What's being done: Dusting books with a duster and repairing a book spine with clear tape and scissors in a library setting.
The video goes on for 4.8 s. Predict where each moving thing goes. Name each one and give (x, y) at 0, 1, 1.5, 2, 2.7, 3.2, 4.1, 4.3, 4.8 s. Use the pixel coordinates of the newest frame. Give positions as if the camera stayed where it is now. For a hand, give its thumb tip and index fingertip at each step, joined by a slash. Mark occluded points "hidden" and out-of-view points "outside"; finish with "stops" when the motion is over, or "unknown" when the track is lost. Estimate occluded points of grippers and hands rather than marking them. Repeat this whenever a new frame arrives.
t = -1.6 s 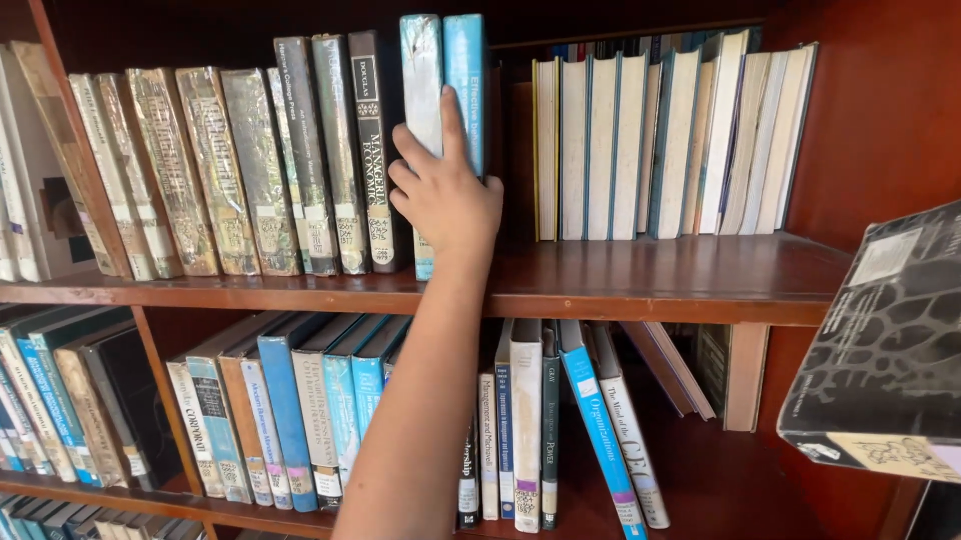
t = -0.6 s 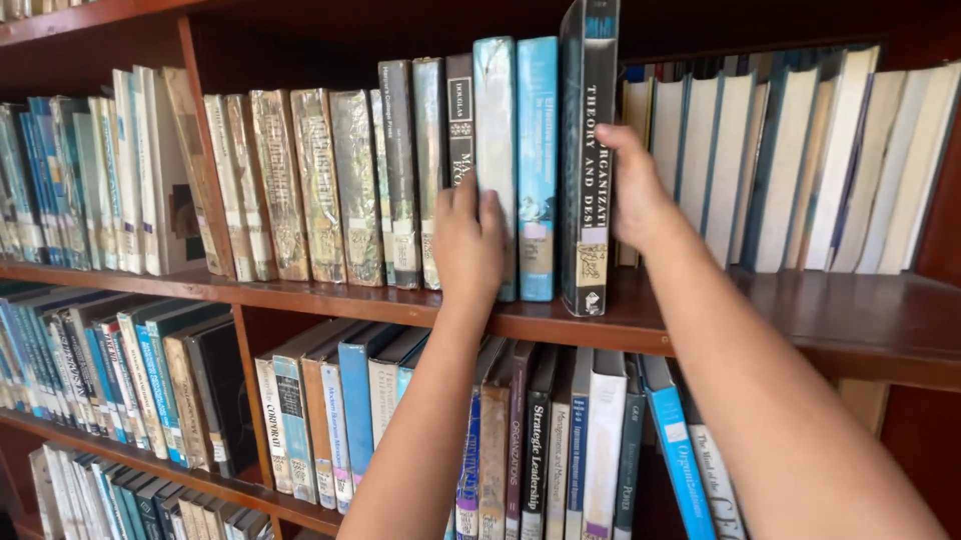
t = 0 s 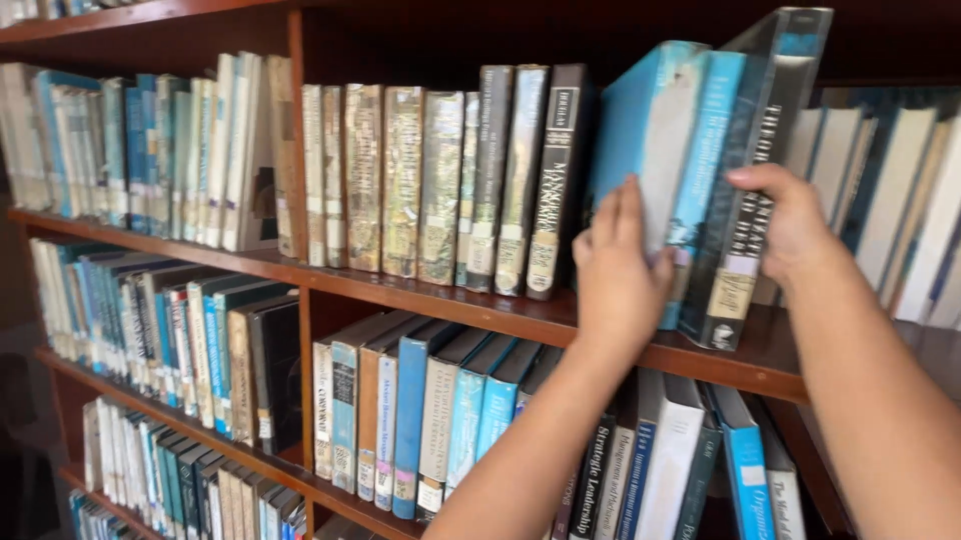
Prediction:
black hardcover book: (754, 180) (756, 193) (752, 202) (766, 198) (754, 206) (705, 201) (677, 200) (681, 199) (679, 226)
bright blue book: (701, 180) (680, 191) (687, 184) (632, 164) (632, 151) (631, 158) (637, 176) (641, 171) (629, 218)
pale blue worn book: (649, 165) (600, 160) (622, 167) stops
left hand: (667, 252)/(628, 177) (575, 230)/(594, 170) (715, 223)/(655, 166) (633, 225)/(634, 149) (631, 220)/(633, 147) (639, 205)/(636, 148) (681, 260)/(640, 201) (655, 263)/(639, 215) outside
right hand: (736, 177)/(708, 178) (741, 173)/(726, 171) (746, 170)/(721, 172) (783, 167)/(771, 158) (771, 168)/(758, 148) (701, 169)/(704, 119) (761, 109)/(744, 80) (760, 101)/(754, 66) outside

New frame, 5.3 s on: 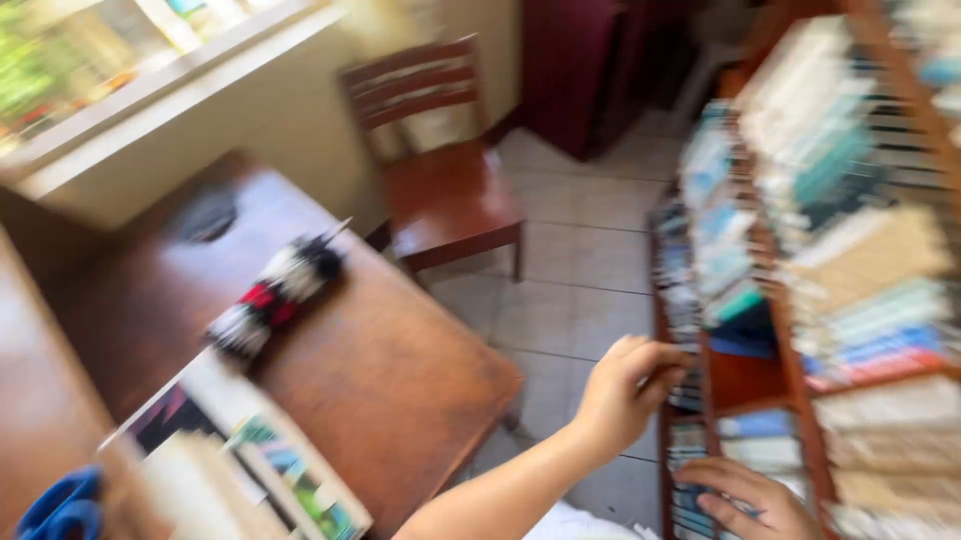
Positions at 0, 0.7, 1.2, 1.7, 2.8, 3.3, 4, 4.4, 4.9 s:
white book with dark patterned cover: (180, 408) (180, 408) (180, 408) (207, 238) (382, 277) (390, 298) (382, 292) (396, 290) (402, 285)
black, white and red yarn duster: (275, 297) (275, 297) (275, 297) (331, 171) (352, 236) (382, 255) (442, 269) (363, 218) (355, 213)
left hand: (680, 367)/(689, 368) (423, 259)/(437, 275) (412, 346)/(428, 348) (303, 259)/(259, 252) (416, 360)/(406, 352) (400, 386)/(383, 406) (388, 390)/(368, 408) (409, 365)/(405, 396) (440, 350)/(428, 401)
right hand: (708, 499)/(681, 480) (571, 289)/(556, 290) (449, 163)/(427, 167) (414, 170)/(411, 173) (427, 207)/(424, 212) (440, 223)/(438, 231) (463, 209)/(460, 217) (432, 214)/(435, 218) (433, 230)/(435, 236)

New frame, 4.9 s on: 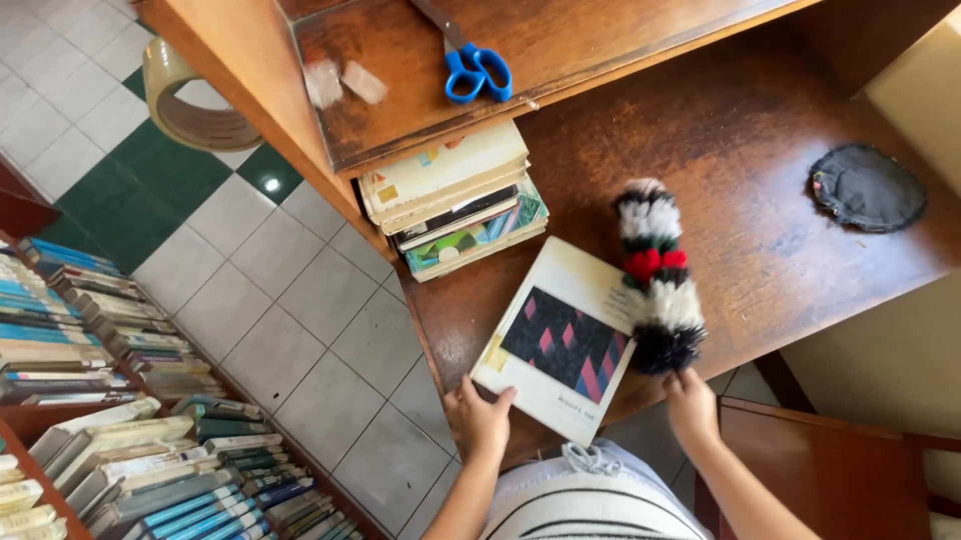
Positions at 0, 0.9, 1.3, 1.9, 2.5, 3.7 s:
white book with dark patterned cover: (562, 339) (486, 354) (561, 405) (532, 426) (550, 417) (506, 307)
black, white and red yarn duster: (658, 278) (655, 358) (659, 324) (608, 365) (633, 354) (708, 264)
left hand: (511, 388)/(462, 376) (439, 381)/(418, 361) (535, 440)/(534, 409) (513, 445)/(536, 461) (522, 460)/(529, 474) (449, 347)/(424, 336)
right hand: (672, 377)/(666, 379) (764, 402)/(750, 388) (791, 428)/(778, 422) (680, 486)/(670, 485) (676, 480)/(669, 483) (730, 373)/(722, 362)

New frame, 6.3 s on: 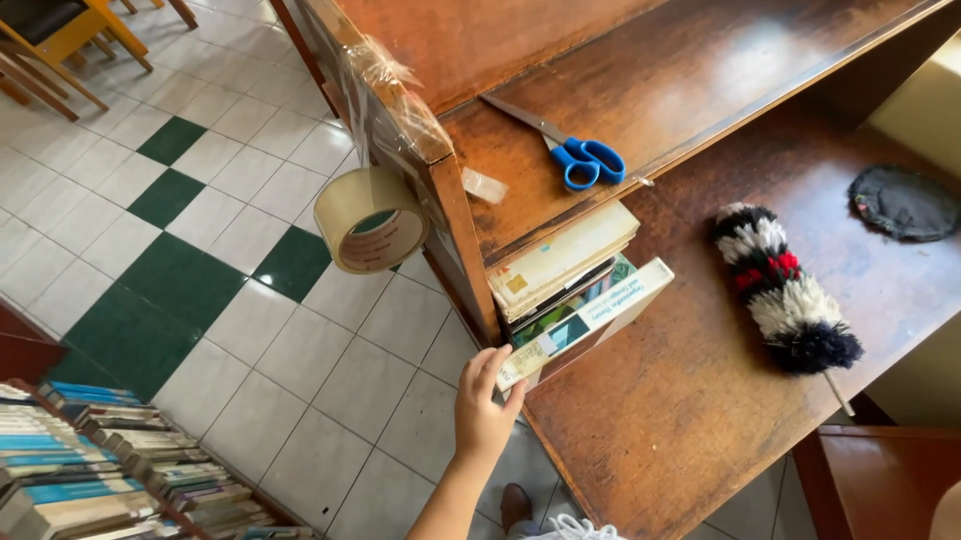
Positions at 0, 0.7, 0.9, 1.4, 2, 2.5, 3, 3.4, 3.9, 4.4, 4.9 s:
white book with dark patterned cover: (586, 322) (582, 331) (604, 355) (598, 388) (595, 401) stops
blue-handled scissors: (563, 147) (563, 147) (563, 147) (563, 147) (563, 147) (563, 147) (571, 137) (719, 59) (804, 210) (776, 229) (649, 351)
left hand: (521, 378)/(511, 352) (530, 386)/(510, 357) (544, 414)/(528, 386) (555, 472)/(564, 469) (516, 471)/(512, 476) (337, 304)/(335, 288) (297, 220)/(332, 216) (314, 269)/(319, 255) (412, 253)/(410, 220) (416, 232)/(418, 237) (398, 253)/(403, 249)

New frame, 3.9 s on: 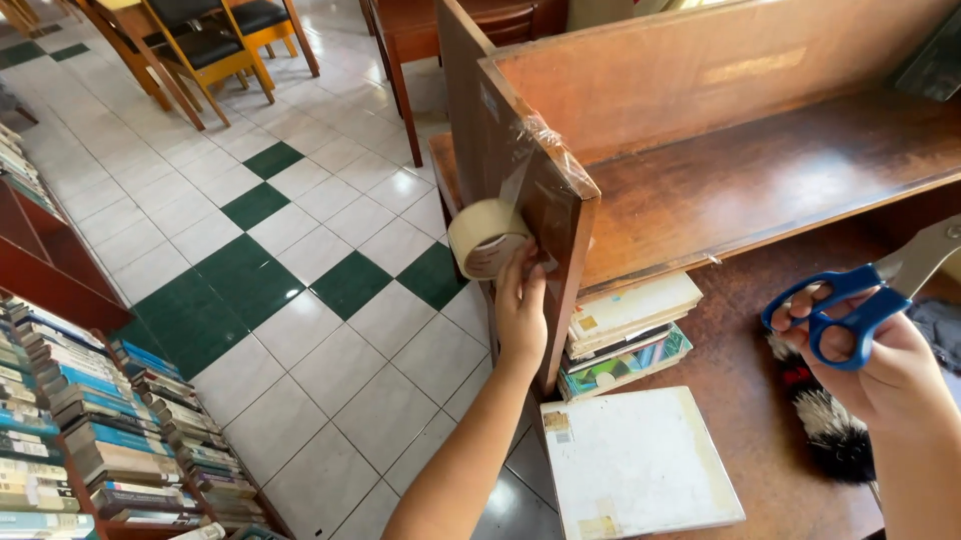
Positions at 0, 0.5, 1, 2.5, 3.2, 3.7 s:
blue-handled scissors: (878, 285) (852, 303) (722, 395) (638, 372) (654, 402) (714, 242)
strip of clear tape: (547, 240) (548, 235) (547, 245) (505, 268) (508, 358) (551, 478)
left hand: (537, 269)/(534, 246) (537, 256)/(537, 260) (522, 268)/(525, 266) (496, 298)/(497, 282) (495, 361)/(503, 352) (530, 470)/(541, 476)
right hand: (828, 343)/(816, 315) (824, 365)/(796, 339) (743, 449)/(731, 427) (654, 426)/(697, 418) (697, 436)/(695, 453) (734, 266)/(745, 275)

